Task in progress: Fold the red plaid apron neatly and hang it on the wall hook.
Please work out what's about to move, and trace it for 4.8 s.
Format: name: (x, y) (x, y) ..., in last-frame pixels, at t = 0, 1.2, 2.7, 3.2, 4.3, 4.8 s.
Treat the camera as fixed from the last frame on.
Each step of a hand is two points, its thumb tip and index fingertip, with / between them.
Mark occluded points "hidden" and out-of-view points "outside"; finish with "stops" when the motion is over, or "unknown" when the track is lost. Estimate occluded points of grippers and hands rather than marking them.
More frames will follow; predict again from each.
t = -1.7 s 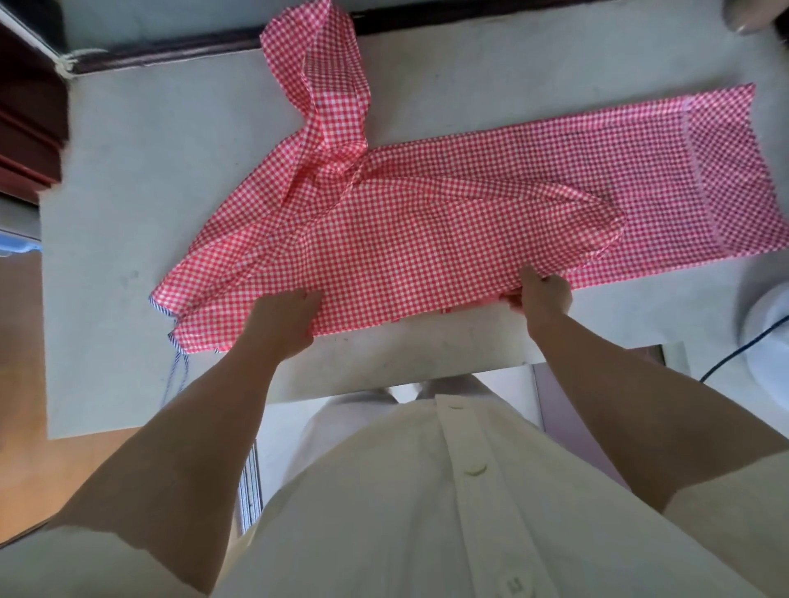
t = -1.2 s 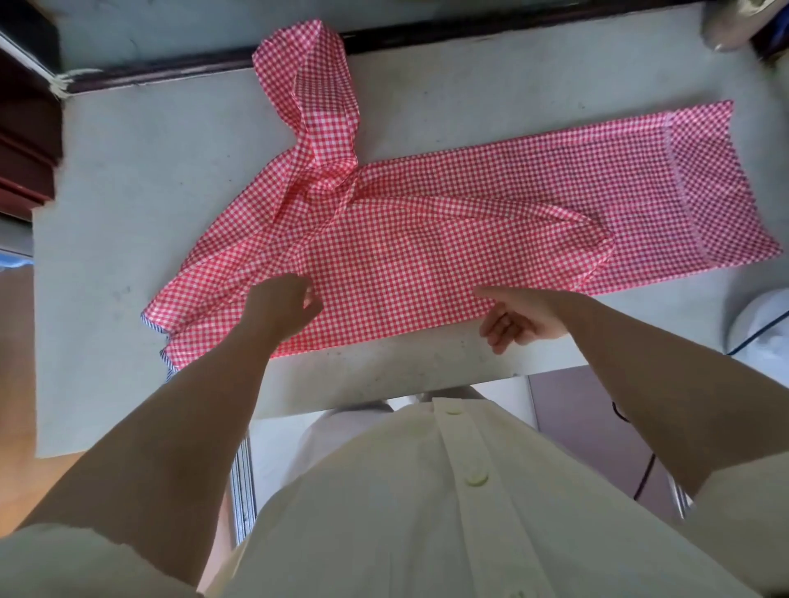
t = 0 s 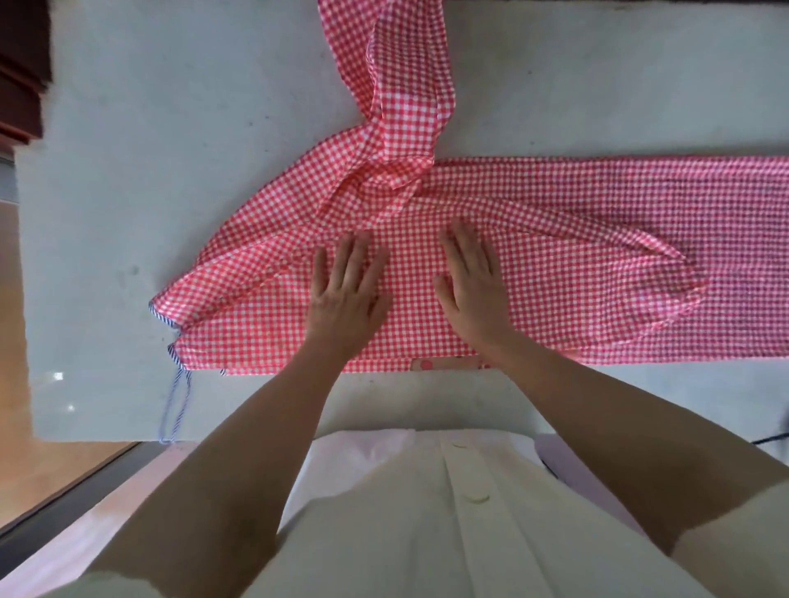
red plaid apron: (493, 253) (513, 254) (518, 267) (518, 267) (500, 272) (517, 258)
left hand: (387, 295)/(380, 254) (460, 373)/(463, 355) (467, 288)/(461, 246) (333, 175)/(341, 165) (412, 167)/(411, 183) (441, 252)/(430, 267)
right hand: (439, 272)/(445, 232) (662, 338)/(688, 330) (555, 282)/(576, 250) (438, 57)/(475, 58) (484, 202)/(463, 188) (512, 274)/(489, 275)

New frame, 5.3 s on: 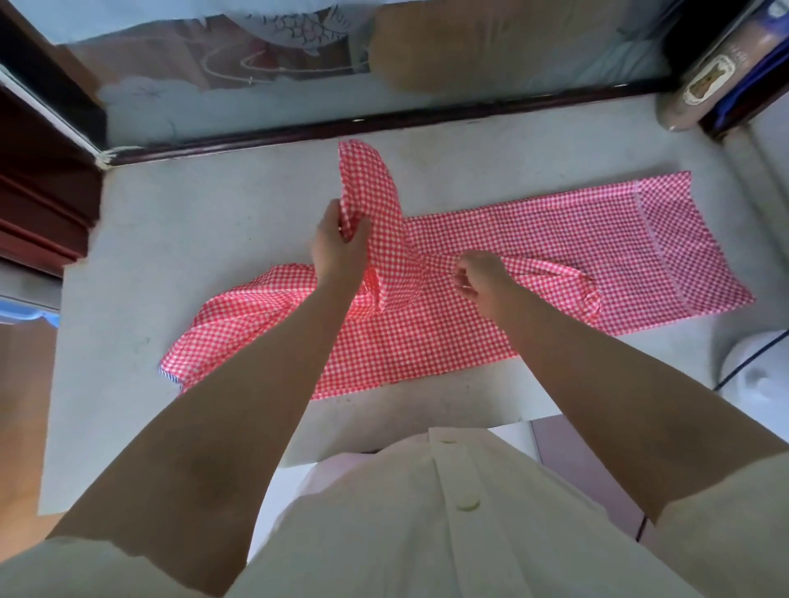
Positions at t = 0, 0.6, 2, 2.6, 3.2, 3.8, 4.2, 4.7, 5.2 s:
red plaid apron: (450, 290) (451, 287) (448, 275) (451, 278) (451, 278) (451, 278) (444, 268) stops
left hand: (362, 223)/(360, 218) (344, 296)/(352, 322) (300, 387)/(301, 391) (308, 355)/(307, 372) (303, 333)/(276, 295) (347, 343)/(353, 321) (365, 338)/(355, 317) (365, 335)/(357, 311) (358, 347)/(362, 339)
right hand: (453, 270)/(448, 260) (479, 263)/(479, 245) (493, 350)/(485, 350) (442, 359)/(454, 389) (353, 311)/(351, 267) (460, 288)/(465, 290) (494, 303)/(501, 313) (483, 292)/(485, 288) (507, 307)/(505, 307)

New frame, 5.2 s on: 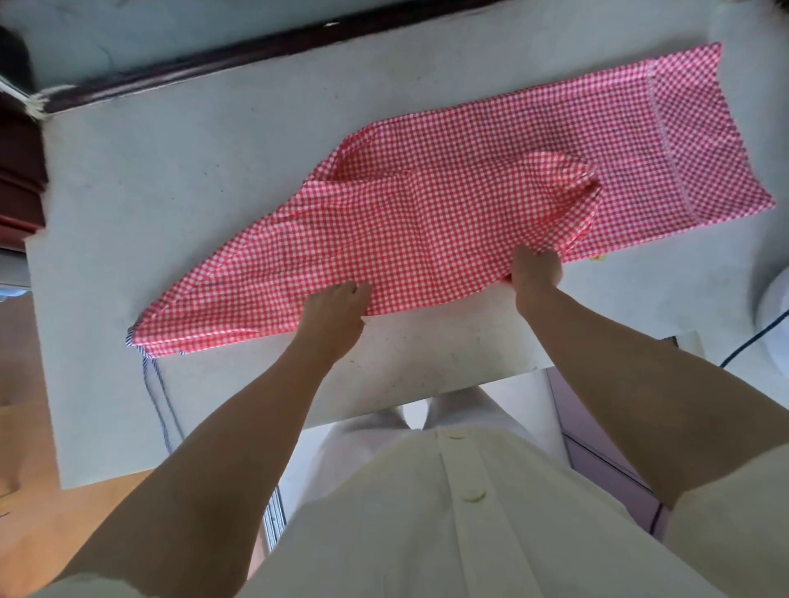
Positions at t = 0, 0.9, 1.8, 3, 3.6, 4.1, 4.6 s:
red plaid apron: (450, 207) (452, 224) (452, 233) (428, 212) (428, 212) (428, 212) (422, 219)
left hand: (357, 306)/(362, 298) (347, 212)/(357, 195) (327, 173)/(326, 176) (351, 306)/(309, 299) (279, 336)/(273, 331) (230, 353)/(196, 347) (213, 345)/(234, 360)
right hand: (522, 249)/(520, 249) (453, 177)/(447, 164) (443, 187)/(448, 176) (427, 253)/(434, 209) (319, 290)/(324, 244) (301, 317)/(306, 256) (284, 347)/(274, 293)

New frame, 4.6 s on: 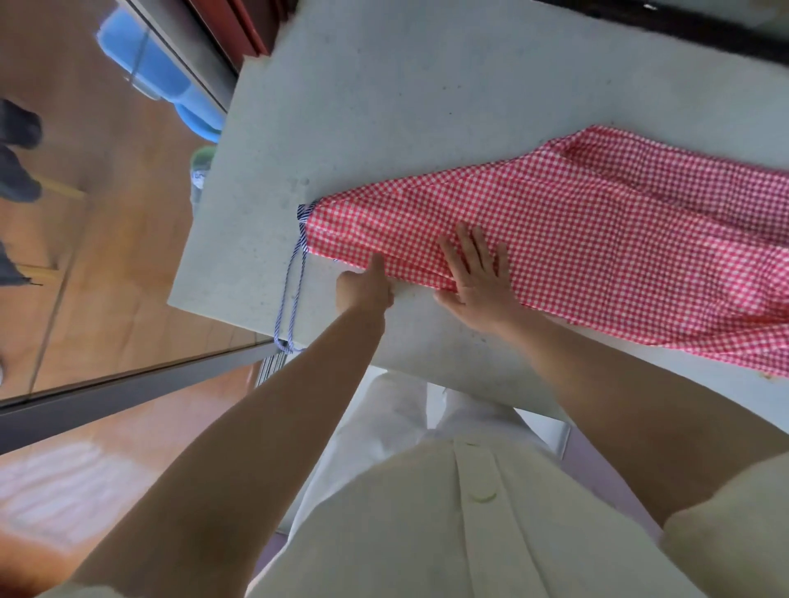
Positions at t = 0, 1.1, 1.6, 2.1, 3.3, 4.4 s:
red plaid apron: (579, 240) (699, 258) (718, 263) (711, 256) (596, 237) (609, 205)
left hand: (376, 253)/(387, 278) (660, 226)/(655, 221) (763, 282)/(741, 243) (697, 313)/(675, 270) (615, 194)/(603, 204) (618, 232)/(619, 210)
right hand: (430, 292)/(444, 237) (704, 242)/(646, 237) outside outside (708, 187)/(691, 200) (707, 228)/(722, 230)

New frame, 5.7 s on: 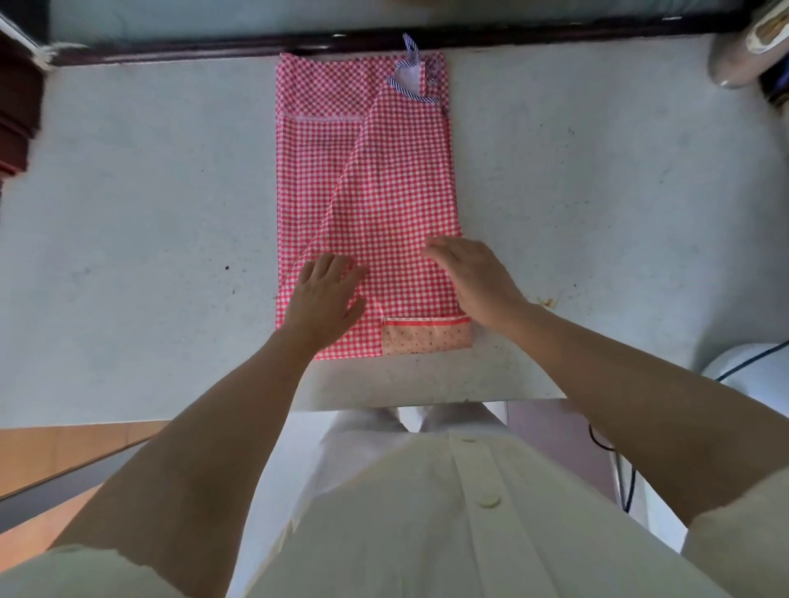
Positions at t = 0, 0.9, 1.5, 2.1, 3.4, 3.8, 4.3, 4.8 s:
red plaid apron: (367, 203) (365, 176) (364, 166) (372, 182) (373, 182) (372, 182) (375, 176) (375, 176)
left hand: (368, 292)/(362, 265) (294, 189)/(336, 230) (325, 228)/(316, 219) (341, 263)/(334, 259) (314, 199)/(294, 194) (371, 190)/(363, 160) (381, 179)/(371, 143) (389, 187)/(376, 153)
right hand: (442, 277)/(427, 245) (462, 228)/(453, 237) (485, 168)/(453, 185) (462, 193)/(460, 199) (443, 178)/(452, 178) (448, 180)/(458, 190) (402, 182)/(410, 151) (403, 180)/(410, 148)

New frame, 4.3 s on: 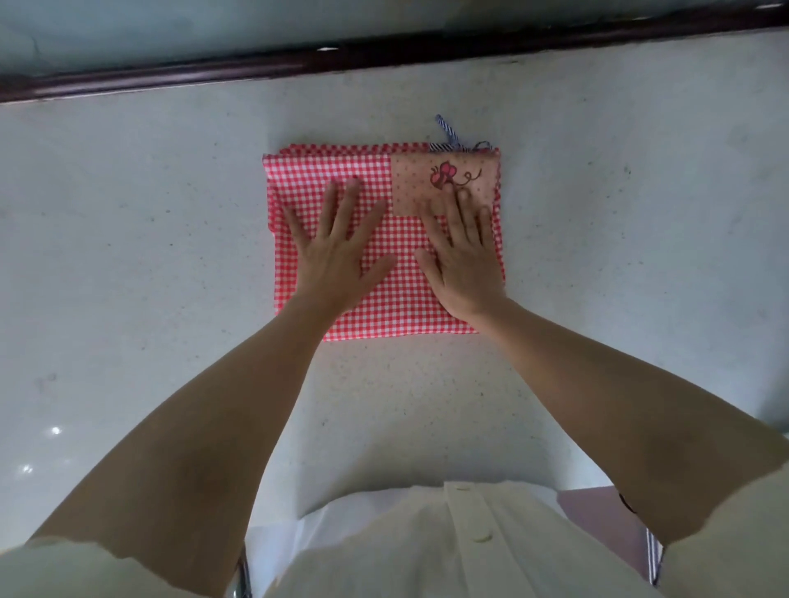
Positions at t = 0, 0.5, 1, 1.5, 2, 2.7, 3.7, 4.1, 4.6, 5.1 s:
red plaid apron: (387, 242) (387, 242) (383, 240) (384, 259) (393, 253) (392, 245) (389, 278) (388, 280) (387, 261) (377, 237)
left hand: (397, 252)/(380, 199) (407, 265)/(387, 210) (395, 289)/(403, 263) (324, 240)/(367, 268) (313, 264)/(309, 294) (334, 261)/(298, 236) (351, 330)/(373, 289) (366, 363)/(382, 296) (378, 328)/(364, 284) (352, 244)/(341, 288)
right hand: (420, 247)/(428, 204) (421, 244)/(427, 199) (463, 271)/(450, 246) (479, 247)/(483, 265) (494, 230)/(485, 251) (488, 234)/(484, 260) (422, 304)/(403, 277) (439, 339)/(412, 280) (414, 280)/(414, 283) (406, 240)/(415, 281)

